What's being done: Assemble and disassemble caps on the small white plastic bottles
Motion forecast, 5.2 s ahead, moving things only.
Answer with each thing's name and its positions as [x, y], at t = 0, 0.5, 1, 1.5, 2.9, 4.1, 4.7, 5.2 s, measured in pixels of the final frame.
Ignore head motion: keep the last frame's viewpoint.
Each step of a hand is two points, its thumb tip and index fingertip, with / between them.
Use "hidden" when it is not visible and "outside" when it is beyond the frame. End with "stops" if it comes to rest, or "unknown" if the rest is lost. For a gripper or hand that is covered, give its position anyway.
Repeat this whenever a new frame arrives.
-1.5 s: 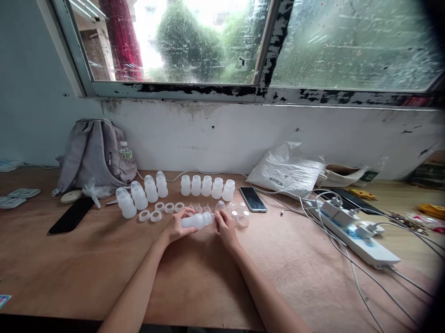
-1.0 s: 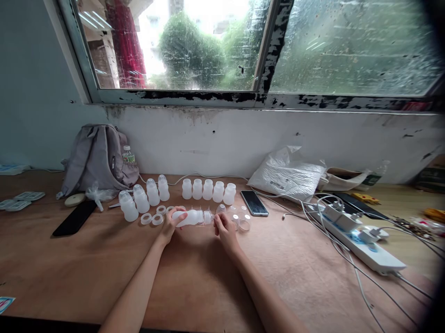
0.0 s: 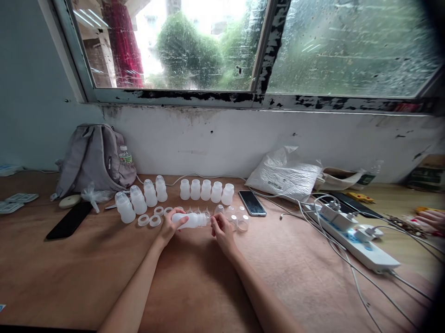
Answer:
small white plastic bottle: [186, 220] [187, 221] [186, 221] [187, 222] [195, 225] [189, 215] [183, 211] [190, 217]
white collar with clear nipple: [202, 220] [203, 221] [202, 220] [202, 221] [208, 219] [200, 209] [196, 205] [204, 216]
left hand: [187, 217]/[185, 215] [188, 219]/[186, 216] [187, 218]/[185, 215] [188, 217]/[187, 216] [191, 214]/[195, 222] [181, 212]/[183, 213] [178, 210]/[177, 206] [188, 218]/[186, 211]
right hand: [212, 217]/[213, 224] [214, 216]/[215, 228] [211, 217]/[214, 227] [212, 217]/[214, 226] [210, 220]/[208, 211] [214, 217]/[215, 210] [224, 211]/[225, 205] [222, 214]/[220, 208]

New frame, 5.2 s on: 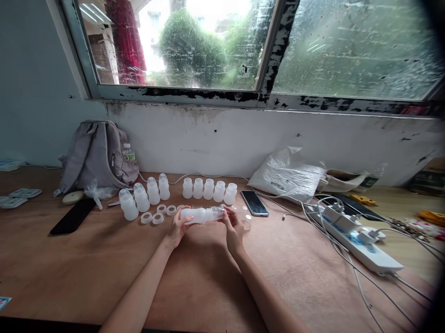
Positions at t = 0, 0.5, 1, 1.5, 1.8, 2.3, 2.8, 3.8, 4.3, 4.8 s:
small white plastic bottle: [193, 216] [194, 217] [192, 225] [191, 228] [190, 226] [211, 226] [213, 227] [177, 188] stops
white collar with clear nipple: [208, 215] [209, 215] [207, 223] [206, 225] [206, 224] [217, 213] [213, 214] hidden hidden hidden
clear dome cap: [218, 213] [216, 215] [213, 223] [211, 225] [211, 224] [219, 207] [214, 209] [176, 173] [175, 176] [174, 176]
left hand: [192, 217]/[190, 209] [194, 218]/[191, 210] [187, 216]/[187, 218] [186, 219]/[186, 221] [185, 218]/[185, 220] [212, 232]/[207, 215] [215, 237]/[211, 221] [179, 174]/[177, 169] [179, 177]/[177, 173] [179, 179]/[179, 172]
right hand: [226, 213]/[224, 207] [224, 214]/[224, 210] [216, 223]/[215, 216] [214, 224]/[211, 218] [213, 222]/[210, 217] [225, 211]/[220, 204] [228, 211]/[218, 209] [217, 218]/[216, 215] [215, 219]/[213, 216] [203, 229]/[198, 220]

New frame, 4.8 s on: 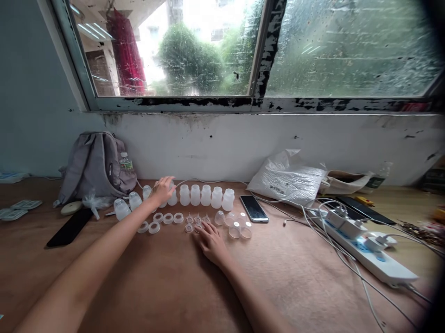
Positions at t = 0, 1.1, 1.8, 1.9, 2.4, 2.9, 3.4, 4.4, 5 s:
white screw ring: [143, 228] [146, 229] [183, 227] [188, 231] [190, 241] [193, 240] [200, 236] [201, 239] [196, 237]
clear silicone nipple: [197, 228] [190, 234] [190, 243] [190, 243] [189, 240] [192, 239] [200, 235] [200, 239] [196, 237]
left hand: [174, 187]/[175, 179] [156, 241]/[157, 229] [186, 229]/[185, 227] [192, 235]/[190, 228] [195, 248]/[194, 233] [191, 230]/[192, 236] [198, 240]/[201, 233] [197, 247]/[202, 241] [193, 238]/[196, 236]
right hand: [199, 238]/[195, 228] [194, 251]/[189, 236] [204, 243]/[194, 236] [209, 239]/[200, 231] [207, 237]/[199, 232] [199, 242]/[195, 235] [204, 238]/[205, 239] [205, 241]/[207, 239] [198, 237]/[199, 236]

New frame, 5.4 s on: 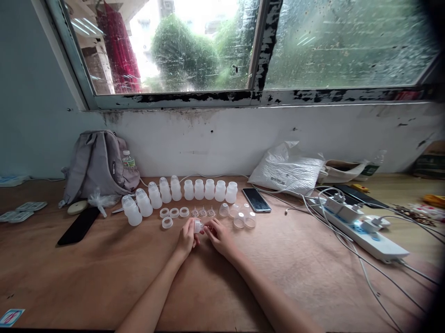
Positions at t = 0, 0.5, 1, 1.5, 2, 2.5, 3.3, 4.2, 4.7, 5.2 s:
white screw ring: [198, 227] [198, 229] [202, 221] [214, 211] [214, 213] [215, 216] stops
clear silicone nipple: [202, 228] [201, 229] [206, 223] [219, 213] stops
small white plastic bottle: [188, 190] [188, 190] [190, 189] [194, 204] [205, 222] [204, 222] [201, 219] [203, 220] stops
left hand: [194, 220]/[200, 222] [200, 219]/[202, 228] [192, 189]/[191, 182] [196, 205]/[196, 200] [212, 228]/[203, 210] [204, 226]/[206, 213] [197, 225]/[206, 214] [201, 225]/[206, 213] [200, 225]/[207, 214] [206, 228]/[209, 215]
right hand: [206, 227]/[204, 231] [206, 232]/[206, 237] [211, 226]/[209, 229] [223, 217]/[219, 216] unknown

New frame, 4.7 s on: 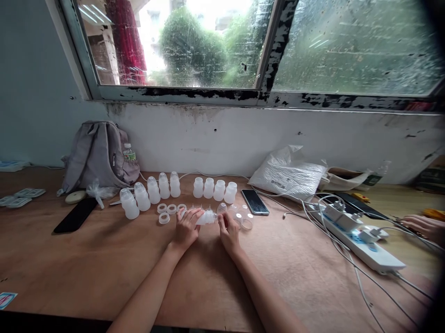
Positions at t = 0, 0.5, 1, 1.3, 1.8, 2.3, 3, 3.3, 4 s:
clear silicone nipple: [215, 216] [216, 215] [213, 213] [214, 212] [216, 214] [211, 205] [215, 214] [217, 215] hidden
clear dome cap: [237, 220] [237, 220] [237, 220] [237, 220] [237, 220] [230, 217] [221, 213] [219, 215] [218, 221]
left hand: [197, 223]/[205, 212] [203, 226]/[206, 213] [212, 230]/[208, 215] [211, 228]/[209, 219] [212, 230]/[211, 222] [206, 223]/[200, 209] [207, 227]/[204, 212] [208, 228]/[205, 213] [207, 230]/[206, 217]
right hand: [220, 216]/[219, 223] [219, 214]/[218, 218] [215, 216]/[212, 210] stops

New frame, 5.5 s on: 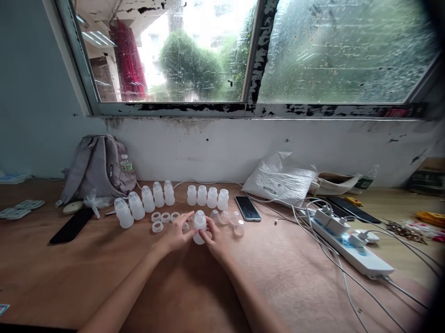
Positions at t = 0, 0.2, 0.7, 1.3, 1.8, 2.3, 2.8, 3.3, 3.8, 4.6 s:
white screw ring: [200, 221] [199, 220] [182, 185] stops
small white plastic bottle: [200, 232] [199, 232] [182, 196] stops
clear dome cap: [200, 216] [199, 214] [181, 180] [179, 183] stops
white screw ring: [157, 227] [157, 227] [157, 227] [157, 227] [157, 227] [158, 226] [190, 221] [196, 235] [195, 233] [197, 228]
clear silicone nipple: hidden hidden [186, 225] [186, 225] [186, 225] [185, 226] [195, 236] [196, 234] [197, 233] [197, 226]
left hand: [197, 230]/[197, 213] [200, 219]/[200, 208] [183, 180]/[181, 178] [180, 183]/[179, 180] [177, 197]/[180, 190] [162, 229]/[157, 220] [191, 225]/[191, 216] [198, 241]/[198, 229] [198, 240]/[199, 227] [196, 231]/[198, 225]
right hand: [201, 229]/[200, 218] [201, 230]/[200, 217] [203, 224]/[205, 214] [202, 223]/[199, 222] [204, 225]/[201, 227] [185, 226]/[187, 224] [206, 227]/[203, 224] [202, 228]/[201, 227] [200, 228]/[199, 231] [199, 230]/[200, 227]

